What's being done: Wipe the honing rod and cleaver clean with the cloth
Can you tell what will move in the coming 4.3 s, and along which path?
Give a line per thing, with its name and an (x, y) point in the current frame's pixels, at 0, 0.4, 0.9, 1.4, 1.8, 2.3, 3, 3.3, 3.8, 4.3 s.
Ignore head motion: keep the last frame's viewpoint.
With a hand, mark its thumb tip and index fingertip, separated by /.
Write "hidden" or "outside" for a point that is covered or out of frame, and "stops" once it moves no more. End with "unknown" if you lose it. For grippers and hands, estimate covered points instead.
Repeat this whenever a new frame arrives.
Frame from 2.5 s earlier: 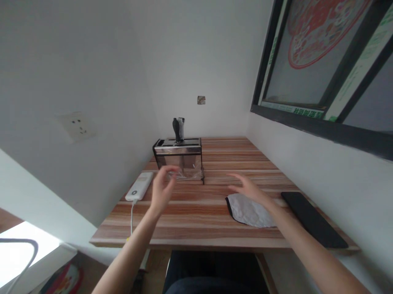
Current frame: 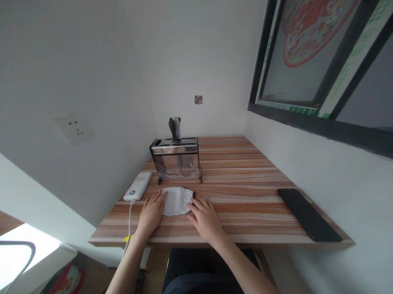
left hand: (162, 201)/(167, 193) (166, 202)/(169, 193) (165, 201)/(166, 191) (165, 201)/(167, 192) (169, 196)/(170, 188) (216, 204)/(217, 209) (214, 209)/(213, 213) stops
right hand: (188, 216)/(185, 205) (189, 214)/(187, 204) (189, 216)/(187, 203) (189, 215)/(187, 203) (195, 208)/(191, 200) (211, 186)/(215, 197) (209, 190)/(215, 201) stops

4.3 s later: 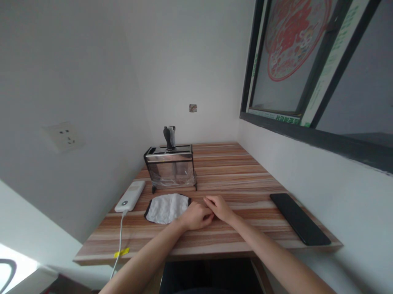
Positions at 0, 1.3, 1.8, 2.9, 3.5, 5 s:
left hand: (210, 216)/(208, 221) (210, 216)/(208, 221) (211, 217)/(208, 221) (210, 216)/(208, 221) (210, 216)/(208, 221) (150, 205)/(151, 203)
right hand: (204, 199)/(211, 209) (204, 199)/(211, 208) (204, 199)/(211, 209) (203, 199)/(210, 209) (203, 199)/(210, 209) (187, 205)/(189, 202)

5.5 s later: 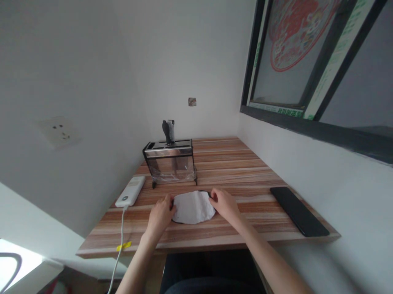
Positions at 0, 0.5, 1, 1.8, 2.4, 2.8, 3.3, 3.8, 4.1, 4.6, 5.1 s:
black and white cloth: (193, 207) (211, 206) stops
steel knife rack with black frame: (170, 162) (170, 162) (170, 162) (171, 162) (174, 160) (193, 159) (205, 161) stops
honing rod with black handle: (168, 139) (168, 139) (168, 139) (168, 139) (170, 136) (191, 134) (203, 138) stops
left hand: (172, 206)/(174, 203) (190, 203)/(190, 201) (146, 167)/(145, 161) (155, 173)/(159, 162) (159, 169)/(162, 161) (176, 167)/(177, 159) (189, 170)/(189, 161) (189, 170)/(189, 160) (189, 170)/(189, 158) (190, 171)/(188, 156) (177, 156)/(176, 149)
right hand: (211, 198)/(212, 199) (230, 200)/(232, 201) (204, 175)/(205, 166) (190, 170)/(188, 156) (194, 166)/(192, 156) (213, 165)/(209, 154) (226, 168)/(220, 155) (226, 169)/(221, 156) (226, 169)/(221, 155) (226, 167)/(223, 156) (237, 166)/(231, 169)

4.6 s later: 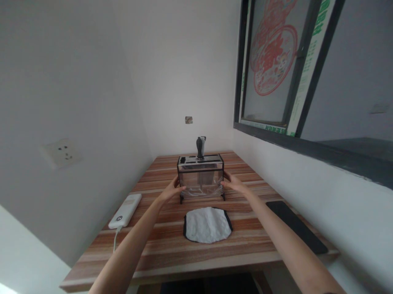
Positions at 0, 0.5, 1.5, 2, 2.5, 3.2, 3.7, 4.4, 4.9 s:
black and white cloth: (208, 225) (208, 225) (208, 225) (208, 225) (208, 225) (208, 225) (208, 225) (210, 223) (224, 218)
honing rod with black handle: (200, 155) (200, 155) (201, 157) (200, 158) (196, 143) (192, 130) (178, 124) (194, 197) (198, 223)
left hand: (186, 187)/(184, 172) (174, 173)/(172, 166) (200, 149)/(206, 154) (203, 153)/(199, 156) (194, 129)/(194, 129) (192, 106)/(185, 107) (167, 108)/(165, 106) (191, 228)/(191, 232) (207, 264)/(210, 268)
right hand: (221, 182)/(218, 171) (230, 181)/(226, 184) (209, 210)/(208, 215) (209, 210)/(208, 215) (210, 209)/(209, 213) (212, 208)/(210, 212) (221, 198)/(220, 200) (226, 221)/(226, 218) (234, 207)/(229, 202)

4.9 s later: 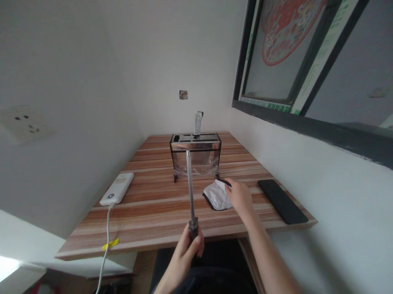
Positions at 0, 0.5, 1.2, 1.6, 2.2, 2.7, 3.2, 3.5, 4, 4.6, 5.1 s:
black and white cloth: (218, 195) (215, 194) (213, 190) (210, 205) (209, 210) (207, 216) (200, 217) (201, 214) (222, 198) (239, 179) (216, 192)
honing rod with black handle: (192, 200) (198, 205) (197, 204) (202, 203) (208, 205) (205, 202) (207, 199) (209, 198) (217, 222) (220, 226) (211, 219)
left hand: (200, 236)/(203, 239) (203, 238)/(206, 241) (200, 233)/(202, 232) (202, 237)/(204, 236) (204, 237)/(204, 240) (205, 238)/(205, 237) (206, 240)/(198, 251) (206, 240)/(202, 253) (214, 250)/(214, 253) (205, 265)/(205, 279) (211, 249)/(207, 261)
right hand: (227, 185)/(223, 180) (205, 204)/(208, 193) (217, 198)/(209, 190) (216, 199)/(218, 192) (225, 196)/(213, 196) (206, 228)/(204, 209) (192, 230)/(195, 210) (194, 224)/(196, 212) (215, 203)/(215, 198) (234, 179)/(230, 185) (217, 190)/(214, 187)

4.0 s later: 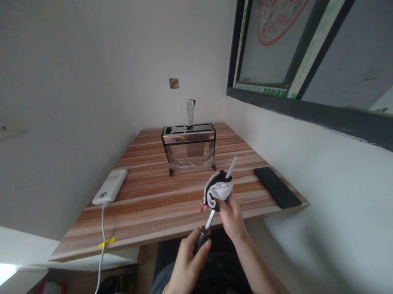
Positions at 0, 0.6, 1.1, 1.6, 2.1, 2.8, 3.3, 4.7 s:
black and white cloth: (217, 189) (233, 169) (211, 183) (201, 196) (203, 195) (231, 174) (237, 172) (213, 187)
honing rod with black handle: (213, 212) (216, 216) (207, 210) (207, 182) (209, 179) (217, 210) (216, 211) (207, 208)
left hand: (211, 240)/(211, 242) (202, 255)/(203, 268) (207, 239)/(204, 250) (202, 221)/(201, 233) (206, 223)/(204, 235) (211, 239)/(209, 245) (205, 243)/(205, 245) (201, 229)/(203, 231)
right hand: (210, 194)/(211, 190) (229, 169)/(226, 176) (212, 182)/(209, 178) (198, 197)/(190, 200) (196, 206)/(199, 195) (231, 173)/(230, 170) (237, 171)/(234, 169) (212, 188)/(210, 184)

